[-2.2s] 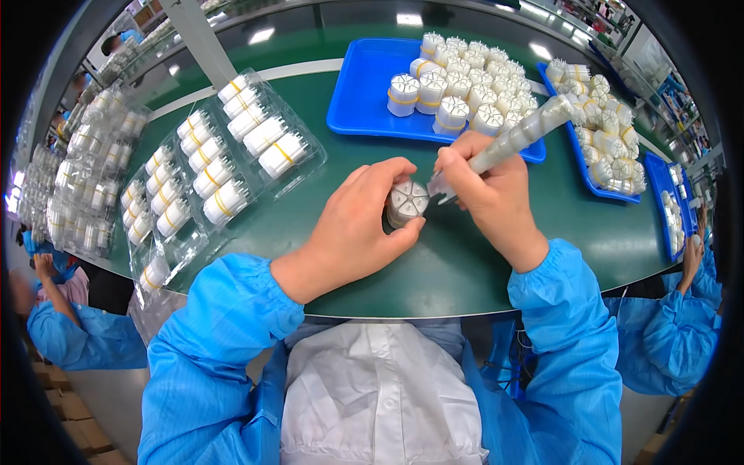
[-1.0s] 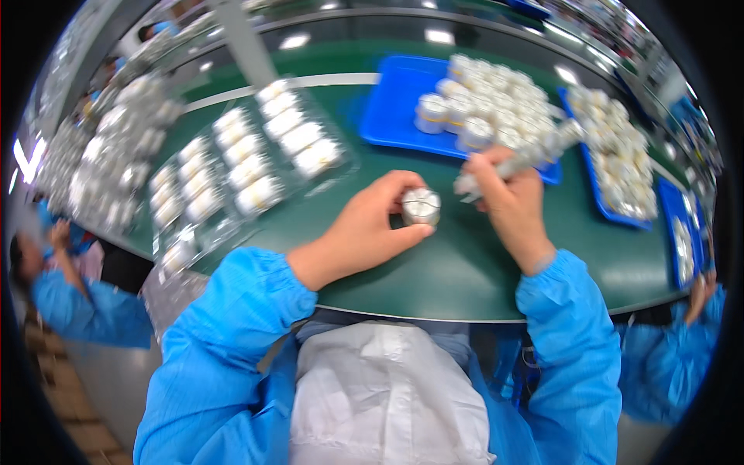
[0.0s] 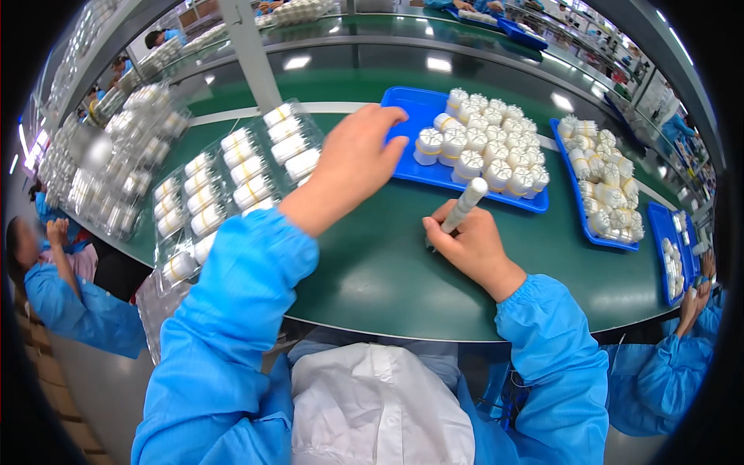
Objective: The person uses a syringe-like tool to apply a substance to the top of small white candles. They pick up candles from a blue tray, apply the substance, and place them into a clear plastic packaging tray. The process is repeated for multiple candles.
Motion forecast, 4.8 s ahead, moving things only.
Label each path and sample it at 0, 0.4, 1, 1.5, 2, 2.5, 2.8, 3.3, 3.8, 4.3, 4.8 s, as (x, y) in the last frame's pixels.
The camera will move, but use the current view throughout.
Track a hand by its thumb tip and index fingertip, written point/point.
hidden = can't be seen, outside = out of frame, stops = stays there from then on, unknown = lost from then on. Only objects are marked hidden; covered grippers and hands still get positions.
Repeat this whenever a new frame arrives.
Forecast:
syringe-like applicator tool: (459, 210) (472, 200) (501, 198) (510, 191) (501, 199) (494, 198) (498, 195) (502, 193) (506, 188) (477, 209) (475, 208)
banded bundle of white candles: (428, 146) (412, 160) (426, 233) (424, 229) (427, 232) (427, 232) (427, 234) (427, 235) (412, 233) (173, 240) (170, 248)
left hand: (397, 142)/(396, 120) (418, 175)/(414, 141) (431, 254)/(432, 215) (428, 247)/(432, 202) (427, 248)/(434, 204) (426, 246)/(433, 203) (428, 251)/(433, 203) (426, 252)/(429, 202) (408, 254)/(413, 210) (171, 246)/(170, 216) (192, 318)/(190, 312)
right hand: (426, 223)/(436, 227) (435, 212)/(441, 220) (449, 204)/(455, 213) (458, 194)/(461, 207) (450, 201)/(455, 211) (446, 205)/(451, 214) (451, 202)/(455, 212) (452, 201)/(456, 210) (458, 192)/(461, 203) (440, 218)/(449, 227) (445, 214)/(453, 224)

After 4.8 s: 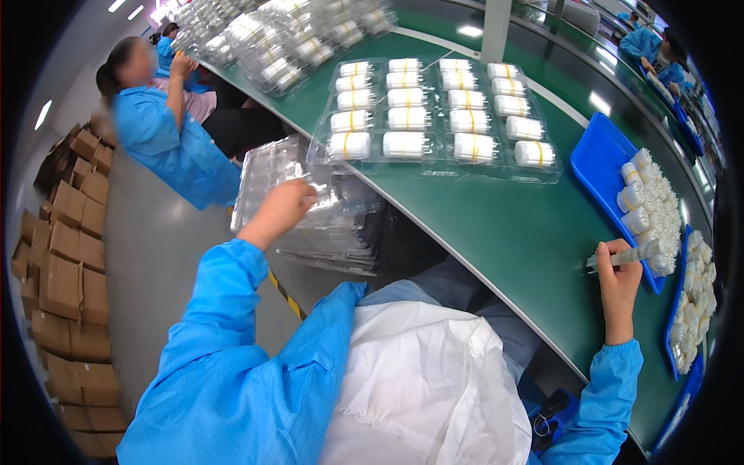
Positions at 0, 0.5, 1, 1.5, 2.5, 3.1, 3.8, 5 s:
syringe-like applicator tool: (624, 256) (624, 254) (621, 253) (620, 256) (621, 256) (606, 262) (604, 265) (654, 269)
banded bundle of white candles: (631, 198) (631, 198) (631, 198) (631, 198) (631, 198) (631, 198) (631, 198) (593, 257)
clear plastic packaging tray: (296, 184) (294, 184) (292, 188) (282, 185) (208, 153) (427, 92) (449, 112) (449, 112)
left hand: (310, 200)/(310, 193) (319, 208)/(319, 203) (313, 191)/(311, 187) (305, 184)/(310, 175) (184, 182)/(184, 164) (493, 165)/(497, 132) (580, 225)/(596, 208) (587, 276)/(608, 246)
right hand: (602, 245)/(602, 257) (604, 243)/(604, 255) (603, 242)/(604, 255) (603, 243)/(603, 256) (596, 248)/(598, 257) (585, 256)/(590, 260) (587, 258)/(594, 261) (625, 247)/(625, 254)

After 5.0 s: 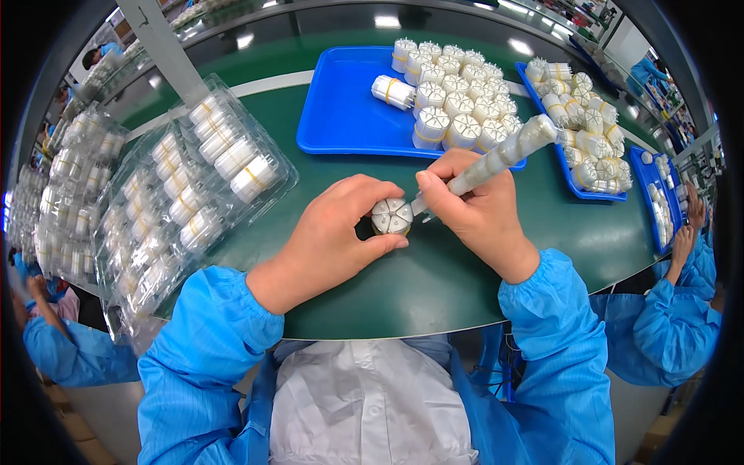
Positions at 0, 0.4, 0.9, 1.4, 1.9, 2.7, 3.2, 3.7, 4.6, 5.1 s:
syringe-like applicator tool: (484, 169) (473, 173) (475, 170) (480, 169) (487, 169) (478, 167) (481, 170) (453, 175) (490, 169) (475, 177)
banded bundle of white candles: (392, 217) (394, 217) (394, 220) (394, 221) (394, 218) (399, 218) (291, 159) (228, 189) stops
banded bundle of white candles: (393, 92) (393, 92) (393, 92) (393, 92) (393, 92) (393, 92) (393, 92) (393, 92) (395, 212) (398, 216)
left hand: (400, 243)/(399, 195) (407, 240)/(402, 189) (403, 238)/(398, 179) (403, 239)/(398, 178) (399, 237)/(401, 182) (402, 241)/(403, 177) (303, 185)/(286, 125) (367, 101)/(384, 67) (400, 240)/(401, 188) (404, 236)/(401, 186)

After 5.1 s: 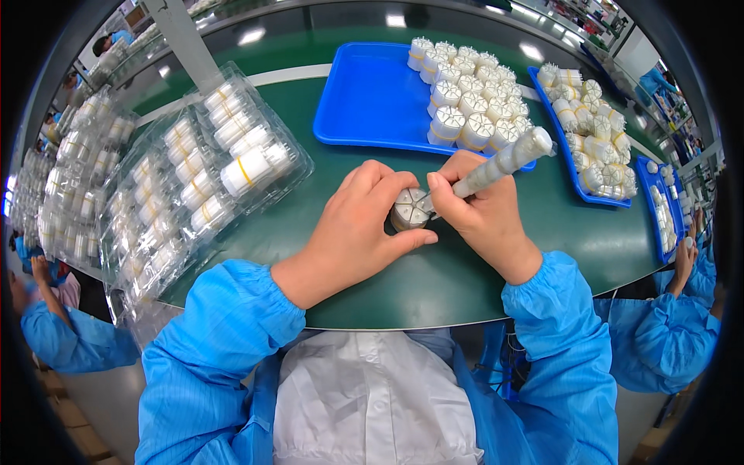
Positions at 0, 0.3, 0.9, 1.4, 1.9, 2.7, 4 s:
syringe-like applicator tool: (487, 173) (503, 167) (496, 166) (496, 166) (501, 163) (494, 166) (507, 162)
banded bundle of white candles: (410, 209) (412, 211) (412, 212) (411, 213) (408, 212) (215, 193) (186, 222)
banded bundle of white candles: (445, 126) (445, 126) (445, 126) (445, 126) (445, 126) (445, 126) (415, 208)
left hand: (415, 229)/(415, 179) (416, 229)/(420, 181) (422, 231)/(419, 177) (415, 232)/(415, 173) (411, 232)/(411, 173) (224, 219)/(198, 168) (419, 232)/(423, 167)
right hand: (430, 181)/(439, 187) (443, 170)/(449, 180) (438, 173)/(446, 183) (437, 174)/(446, 183) (439, 174)/(445, 179) (443, 169)/(449, 180) (449, 163)/(452, 172)

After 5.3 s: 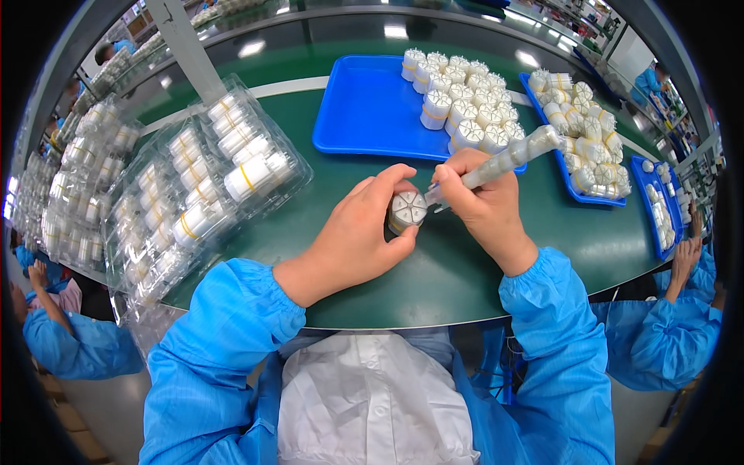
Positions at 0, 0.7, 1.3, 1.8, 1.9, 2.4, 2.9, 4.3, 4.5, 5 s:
syringe-like applicator tool: (493, 167) (483, 174) (479, 170) (491, 175) (489, 175) (460, 192) (514, 165) (492, 173) (482, 181) (479, 177)
banded bundle of white candles: (407, 212) (408, 214) (405, 215) (149, 232) (148, 269) stops
banded bundle of white candles: (436, 109) (436, 109) (436, 109) (436, 109) (436, 109) (437, 108) (405, 197) (401, 222) stops
left hand: (413, 232)/(410, 174) (411, 231)/(414, 169) (407, 235)/(408, 182) (153, 256)/(140, 219) (160, 267)/(150, 233) (436, 126)/(423, 86) (410, 220)/(410, 169) (404, 239)/(405, 188) stops
right hand: (436, 174)/(441, 183) (428, 183)/(434, 190) (426, 180)/(433, 189) (438, 179)/(446, 189) (439, 178)/(446, 189) (412, 198)/(425, 196) (452, 165)/(455, 178) (431, 181)/(436, 190) (420, 191)/(427, 197) (425, 189)/(431, 195)

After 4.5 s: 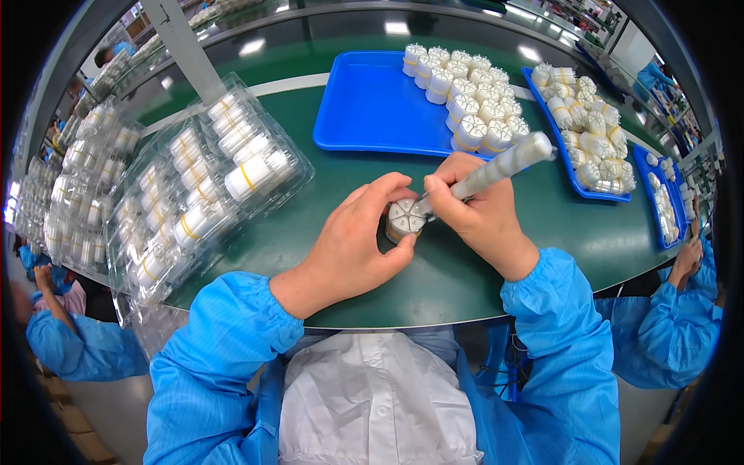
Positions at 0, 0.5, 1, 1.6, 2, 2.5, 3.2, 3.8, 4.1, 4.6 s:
syringe-like applicator tool: (486, 176) (483, 172) (486, 171) (491, 171) (477, 176) (505, 177) (527, 204) (487, 254) (473, 249) (482, 247)
banded bundle of white candles: (405, 220) (406, 220) (406, 219) (218, 244) (128, 303) stops
banded bundle of white candles: (468, 134) (468, 134) (468, 134) (468, 134) (468, 134) (468, 134) (409, 177) (377, 284) stops
blue plastic tray: (417, 106) (417, 106) (417, 106) (417, 106) (417, 106) (417, 102) (404, 137) (393, 154) stops
left hand: (409, 238)/(409, 180) (410, 240)/(410, 180) (408, 241)/(409, 180) (232, 268)/(200, 219) (130, 289)/(122, 266) (434, 167)/(442, 140) (415, 196)/(411, 154) (388, 305)/(380, 259) (388, 305)/(389, 259) (388, 301)/(383, 258)
right hand: (423, 186)/(430, 193) (428, 184)/(435, 191) (427, 184)/(436, 192) (446, 174)/(455, 186) (435, 184)/(445, 193) (448, 171)/(458, 175) (454, 197)/(461, 201) (409, 253)/(419, 261) (406, 254)/(413, 263) (406, 248)/(416, 259)

